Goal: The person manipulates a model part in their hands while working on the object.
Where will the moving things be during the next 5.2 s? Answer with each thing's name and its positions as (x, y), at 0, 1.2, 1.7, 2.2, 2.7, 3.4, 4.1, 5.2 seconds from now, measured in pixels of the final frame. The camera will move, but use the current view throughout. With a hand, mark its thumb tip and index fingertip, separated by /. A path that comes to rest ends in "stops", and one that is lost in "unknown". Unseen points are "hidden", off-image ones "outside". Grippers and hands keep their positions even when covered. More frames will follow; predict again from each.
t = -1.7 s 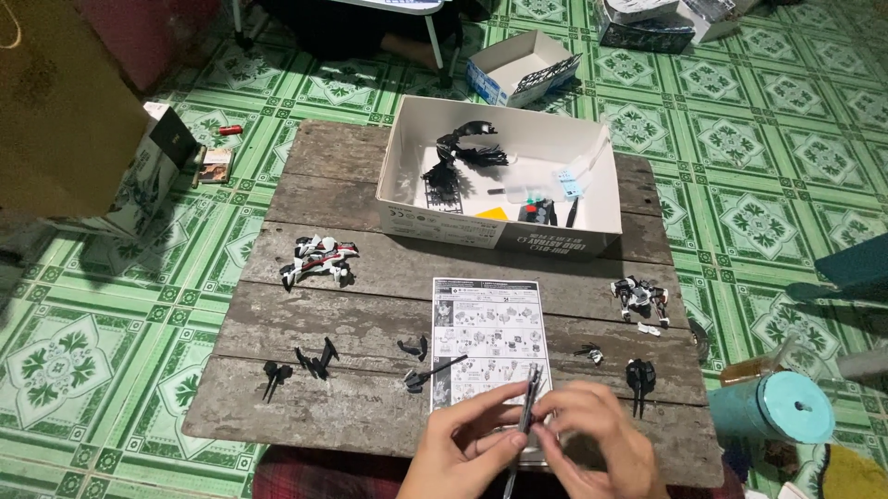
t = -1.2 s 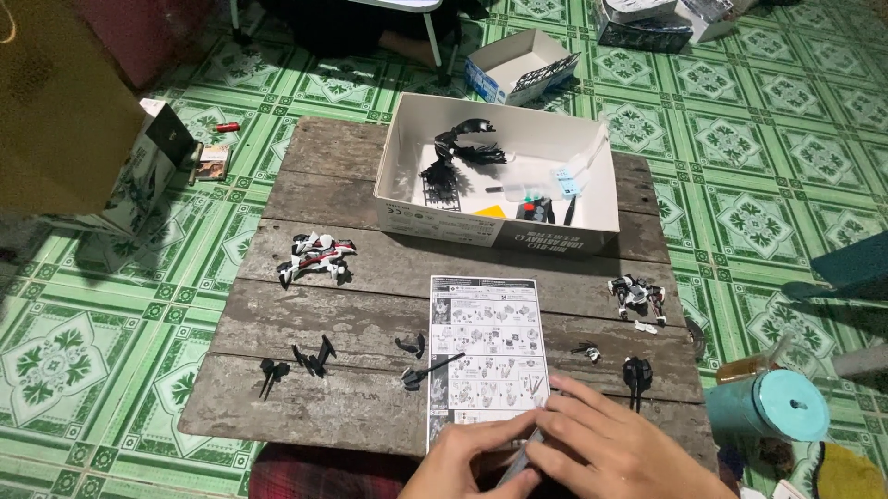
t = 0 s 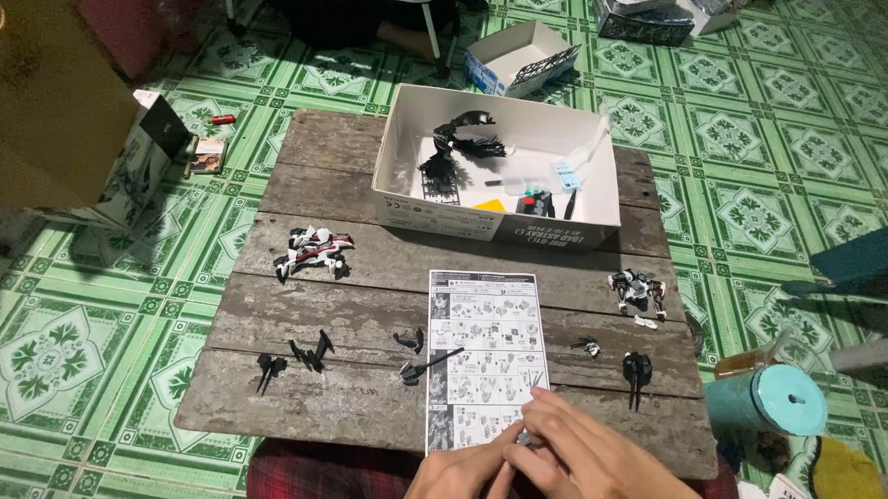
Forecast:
gray sword-shaped model part: (523, 439) (491, 451) (500, 449) (501, 444) (494, 456) (486, 421) (473, 401) (468, 390)
left hand: (512, 460)/(523, 422) (516, 464)/(520, 437) (529, 463)/(532, 430) (527, 450)/(531, 435) (515, 453)/(522, 446) (534, 449)/(522, 391) (513, 418)/(507, 381) (499, 409)/(487, 377)
right hand: (528, 465)/(509, 442) (544, 453)/(525, 406) (549, 456)/(533, 397) (547, 457)/(533, 399) (564, 468)/(552, 444) (550, 459)/(531, 437) (524, 440)/(516, 411) (535, 431)/(529, 406)

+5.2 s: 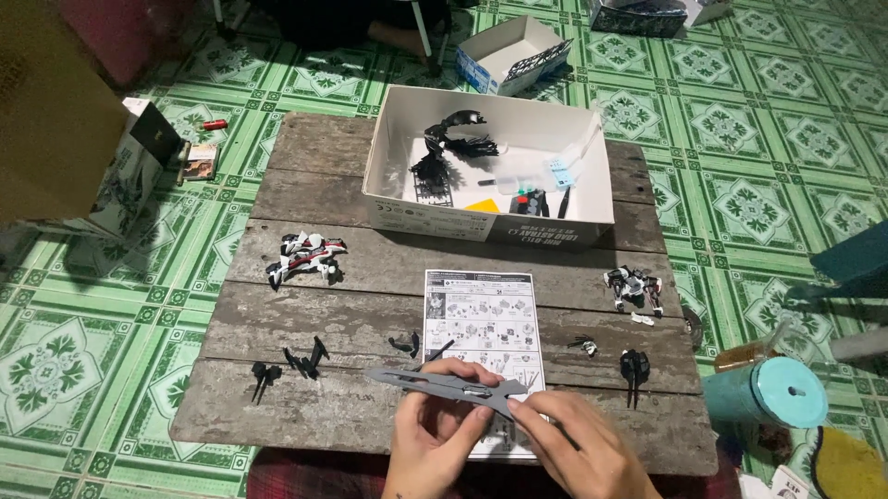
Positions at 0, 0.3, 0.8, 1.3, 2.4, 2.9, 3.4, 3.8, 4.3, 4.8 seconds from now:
gray sword-shaped model part: (455, 390) (452, 392) (469, 391) (474, 382) (468, 404) (481, 382) (504, 389) (521, 372) (528, 393) (517, 408)
left hand: (487, 408)/(474, 376) (485, 406)/(473, 384) (497, 415)/(490, 371) (495, 415)/(488, 350) (492, 408)/(491, 358) (500, 424)/(475, 353) (506, 442)/(510, 377) (509, 410)/(521, 386) (491, 415)/(507, 395) (497, 416)/(479, 391)
right hand: (523, 429)/(517, 403) (513, 433)/(514, 406) (524, 423)/(514, 388) (535, 424)/(522, 392) (529, 444)/(515, 417) (512, 444)/(509, 429) (510, 460)/(513, 433) (512, 428)/(510, 412) (540, 410)/(572, 382) (560, 426)/(583, 388)

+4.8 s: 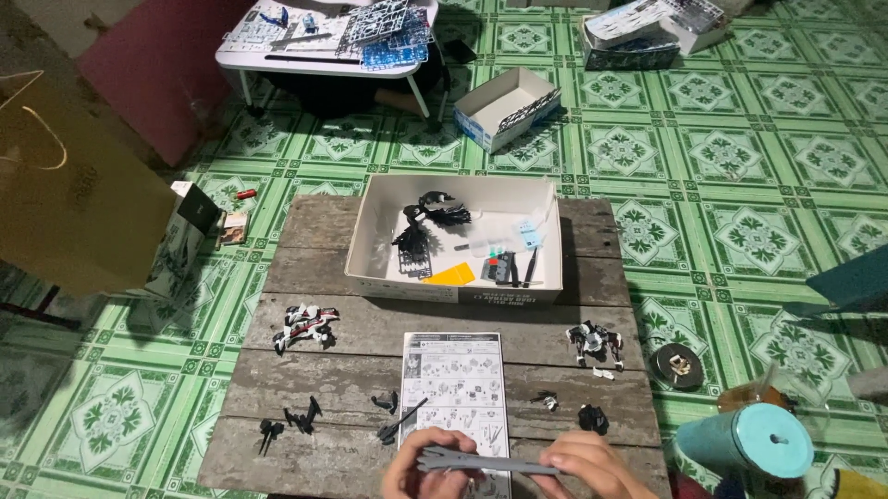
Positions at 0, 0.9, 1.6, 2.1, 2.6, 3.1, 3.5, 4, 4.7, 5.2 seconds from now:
gray sword-shaped model part: (488, 463) (498, 462) (512, 476) (497, 436) (487, 424) (510, 456) (481, 436) (475, 453) (485, 462) (489, 417)
left hand: (468, 471)/(455, 445) (511, 477)/(500, 441) (512, 478)/(523, 460) (494, 468)/(512, 454) (526, 483)/(511, 446) (533, 484)/(511, 440) (475, 424)/(489, 414) (460, 451)/(483, 425) (470, 475)/(473, 482) (490, 430)/(491, 407)
right hand: (533, 482)/(549, 448) (516, 462)/(515, 445) outside/(523, 485) (491, 480)/(486, 458) outside/(484, 448) (506, 474)/(506, 432) (491, 461)/(469, 430) (485, 475)/(478, 441) (475, 484)/(483, 482) (497, 431)/(501, 410)

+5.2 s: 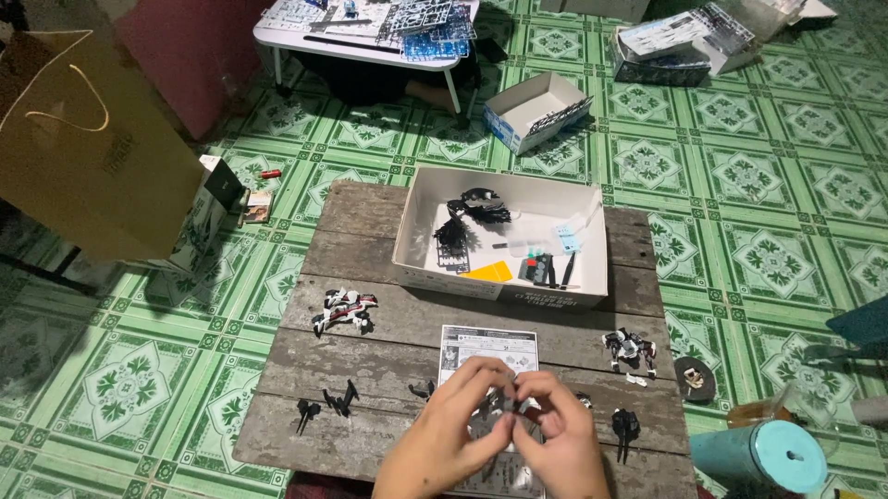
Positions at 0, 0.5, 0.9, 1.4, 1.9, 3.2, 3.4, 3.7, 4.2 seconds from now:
gray sword-shaped model part: (506, 408) (515, 393) (471, 411) (499, 415) (503, 420) (500, 439) (493, 445) (495, 454) (500, 447)
left hand: (515, 419)/(514, 397) (510, 402)/(520, 378) (474, 400)/(473, 376) (487, 409)/(475, 396) (485, 419)/(470, 410) (494, 444)/(478, 429) (498, 452)/(493, 440) (487, 448)/(488, 417) (478, 436)/(487, 428)
right hand: (509, 423)/(515, 402) (528, 413)/(534, 391) (525, 411)/(512, 400) (516, 445)/(511, 422) (520, 439)/(511, 436) (510, 448)/(503, 435) (513, 456)/(503, 442) (514, 461)/(503, 451) (515, 452)/(507, 454)

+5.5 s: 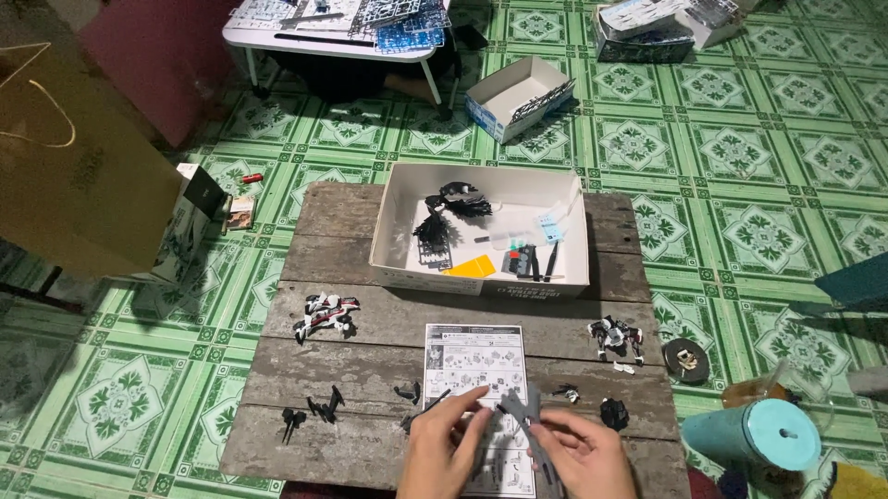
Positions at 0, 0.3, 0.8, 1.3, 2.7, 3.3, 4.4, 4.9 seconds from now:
gray sword-shaped model part: (534, 437) (506, 424) (505, 419) (503, 414) (515, 419) (517, 402) (524, 407) (521, 422)
left hand: (488, 415)/(488, 388) (499, 422)/(496, 398) (507, 434)/(502, 417) (497, 416)/(493, 397) (504, 440)/(510, 423) (515, 407)/(520, 386) (526, 426)/(537, 418) (510, 411)/(529, 398)
right hand: (534, 434)/(535, 413) (513, 443)/(514, 434) (516, 436)/(512, 434) (512, 421)/(510, 419) (514, 443)/(524, 422) (518, 423)/(526, 403) (537, 437)/(537, 422) (537, 443)/(537, 433)

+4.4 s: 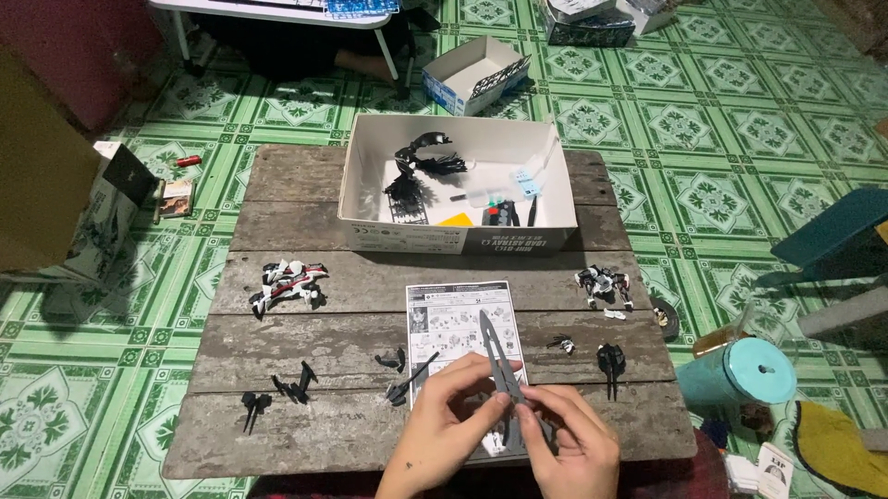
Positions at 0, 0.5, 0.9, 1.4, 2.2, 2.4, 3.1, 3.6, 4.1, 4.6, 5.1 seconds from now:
gray sword-shaped model part: (505, 377) (504, 391) (503, 392) (505, 391) (522, 409) (523, 402) (516, 395) (525, 390) (539, 397) (536, 389) (555, 389)
left hand: (509, 395)/(519, 386) (493, 379)/(511, 364) (491, 377)/(509, 370) (498, 380)/(515, 371) (523, 414)/(537, 396) (525, 413)/(539, 388) (521, 409)/(535, 385) (516, 399)/(518, 398) (526, 417)/(523, 414) (527, 422)/(521, 418) (534, 431)/(528, 428)
right hand: (521, 407)/(519, 391) (521, 413)/(520, 402) (524, 409)/(523, 401) (526, 414)/(523, 404) (537, 419)/(535, 418) (536, 418)/(535, 414) (531, 419)/(533, 412) (521, 421)/(520, 413) (524, 425)/(522, 422) (526, 433)/(525, 430) (543, 424)/(537, 424)

